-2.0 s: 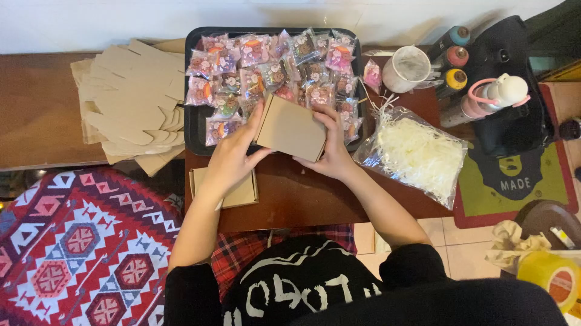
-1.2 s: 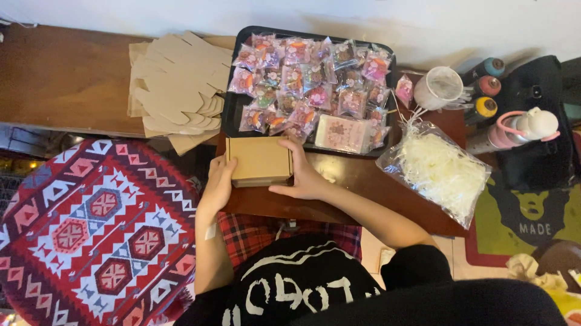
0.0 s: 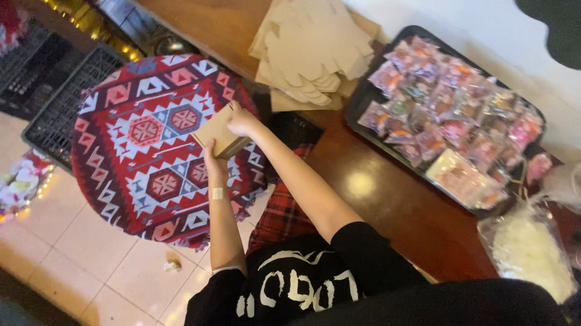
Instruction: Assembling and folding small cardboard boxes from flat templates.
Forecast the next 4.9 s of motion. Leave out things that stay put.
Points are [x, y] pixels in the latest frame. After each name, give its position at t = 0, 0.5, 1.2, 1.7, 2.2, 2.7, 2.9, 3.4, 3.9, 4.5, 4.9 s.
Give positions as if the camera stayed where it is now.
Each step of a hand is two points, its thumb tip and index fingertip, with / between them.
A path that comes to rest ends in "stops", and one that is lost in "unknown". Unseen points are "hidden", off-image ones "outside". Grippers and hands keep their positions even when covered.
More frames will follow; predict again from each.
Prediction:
small folded cardboard box: [219, 130] [221, 141] [206, 194] stops
small folded cardboard box: [236, 149] [234, 156] [217, 202] stops
die-cut cardboard box template: [313, 43] [313, 43] [313, 43] [295, 70] [292, 78] [310, 61] [376, 63] [548, 123] outside outside outside
left hand: [208, 142]/[209, 133] [219, 145]/[188, 134] [260, 103]/[243, 98] [257, 102]/[238, 97] [253, 106]/[224, 103] [252, 93]/[241, 84] [273, 93]/[264, 82] [362, 98]/[358, 81] [440, 127]/[441, 113] [444, 135]/[440, 126] [445, 144]/[445, 138]
right hand: [229, 118]/[233, 97] [243, 142]/[236, 114] [274, 132]/[270, 124] [271, 132]/[272, 133] [269, 137]/[269, 129] [276, 101]/[282, 98] [314, 82]/[308, 79] [516, 134]/[503, 130] [580, 153]/[576, 139] [552, 143]/[557, 135] [554, 140]/[558, 136]

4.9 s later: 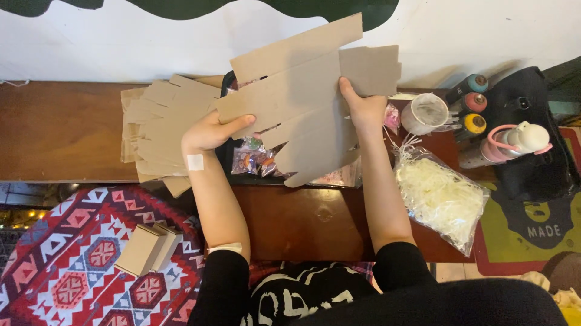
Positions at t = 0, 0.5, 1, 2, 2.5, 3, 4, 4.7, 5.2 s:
die-cut cardboard box template: [304, 102] [302, 103] [290, 117] [287, 120] [284, 123] [264, 119] [286, 112] [286, 125] [284, 124]
left hand: [250, 119]/[257, 113] [249, 118]/[256, 112] [222, 114]/[229, 104] [225, 110]/[231, 104] [222, 113]/[227, 106] [200, 117]/[208, 112] [225, 114]/[233, 113] [241, 113]/[250, 111] [232, 98]/[242, 106]
right hand: [343, 80]/[353, 75] [343, 85]/[349, 77] [359, 115]/[353, 86] [338, 98]/[335, 93] [328, 105]/[324, 99] [318, 116]/[316, 105] [269, 133]/[260, 107] [280, 126]/[267, 110] [280, 124]/[265, 109]

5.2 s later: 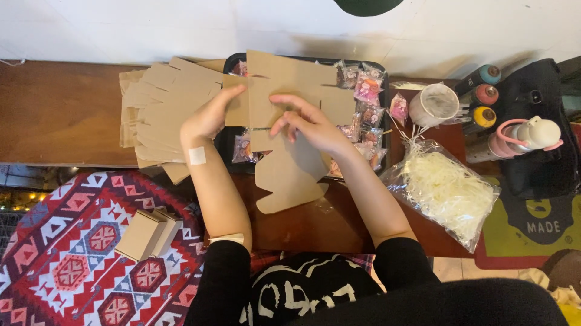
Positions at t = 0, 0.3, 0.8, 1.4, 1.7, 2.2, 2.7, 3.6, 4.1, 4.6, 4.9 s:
die-cut cardboard box template: [290, 116] [292, 114] [289, 111] [299, 116] [307, 124] [304, 129] [295, 111] [296, 94] [300, 102] stops
left hand: [237, 88]/[247, 96] [238, 78]/[251, 83] [199, 76]/[244, 77] [265, 92]/[265, 91] [258, 105]/[258, 87] [230, 107]/[234, 112] [242, 91]/[237, 72] [245, 67]/[240, 33] [258, 84]/[252, 46] [273, 71]/[264, 63] [271, 68]/[266, 61]
right hand: [287, 116]/[272, 100] [286, 109]/[280, 92] [287, 107]/[281, 87] [297, 92]/[325, 53] [303, 99]/[327, 57] [305, 103]/[322, 64] [348, 91]/[364, 72] [346, 74]/[355, 55] [390, 81]/[351, 52] [330, 82]/[328, 65] [334, 75]/[331, 62]

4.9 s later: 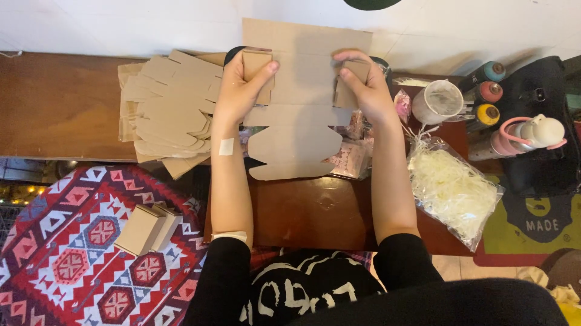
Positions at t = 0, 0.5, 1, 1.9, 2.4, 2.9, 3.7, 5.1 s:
die-cut cardboard box template: [301, 96] [290, 82] [287, 74] [314, 92] [309, 92] [307, 109] [314, 111] [282, 75]
left hand: [275, 64]/[270, 57] [211, 43]/[234, 35] [222, 41]/[235, 23] [260, 75]/[265, 39] [270, 79]/[259, 41] [270, 73]/[257, 31] [275, 102]/[272, 67] [231, 74]/[232, 60]
right hand: [340, 72]/[337, 59] [360, 65]/[355, 47] [332, 77]/[330, 70] [342, 91]/[337, 85] [342, 74]/[342, 69] [320, 82]/[331, 84] [330, 77]/[328, 76] [337, 98]/[326, 69]

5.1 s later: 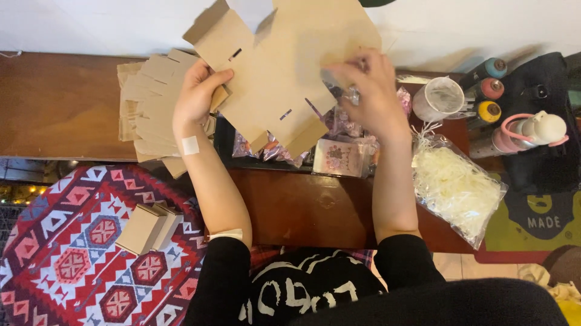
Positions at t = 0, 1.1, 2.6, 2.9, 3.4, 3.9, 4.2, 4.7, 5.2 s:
die-cut cardboard box template: [281, 72] [291, 91] [304, 67] [299, 65] [310, 103] [305, 105] [298, 98] [302, 104] [309, 118]
left hand: [230, 72]/[231, 58] [241, 87]/[237, 84] [252, 63]/[249, 56] [247, 67]/[247, 56] [198, 62]/[250, 57] [280, 85]/[274, 89] [263, 68]/[257, 56] [265, 66]/[264, 64] [284, 106]/[282, 86]
right hand: [338, 95]/[326, 66] [322, 119]/[316, 113] [339, 75]/[343, 64] [366, 52]/[370, 38] [349, 80]/[350, 58] [335, 77]/[344, 53] [338, 80]/[335, 55] [355, 97]/[335, 61] [321, 101]/[327, 89]

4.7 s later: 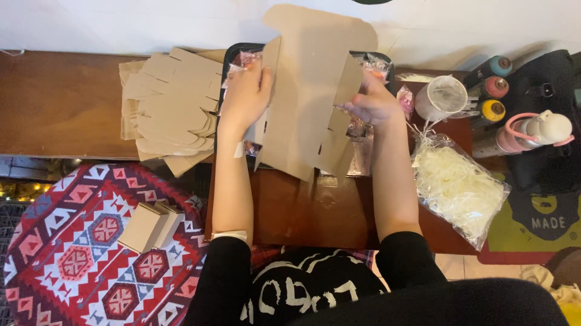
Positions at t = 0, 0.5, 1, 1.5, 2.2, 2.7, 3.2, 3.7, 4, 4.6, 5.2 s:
die-cut cardboard box template: [304, 104] [311, 118] [308, 111] [312, 120] [310, 120] [303, 128] [305, 117] [300, 124] [304, 128] [305, 131] [303, 101]
left hand: [268, 66]/[267, 64] [286, 106]/[284, 86] [300, 91]/[286, 71] [286, 70]/[289, 45] [258, 55]/[274, 25] [297, 80]/[298, 76] [286, 64]/[286, 53] [283, 69]/[277, 57] [285, 83]/[284, 68] [292, 105]/[297, 83] [282, 97]/[278, 73]
right hand: [357, 97]/[338, 61] [324, 101]/[330, 89] [327, 84]/[333, 68] [356, 53]/[355, 58] [381, 57]/[347, 34] [328, 79]/[326, 62] [349, 63]/[333, 52] [318, 94]/[316, 71] [317, 97]/[320, 82] [313, 98]/[318, 81] [328, 82]/[345, 47]

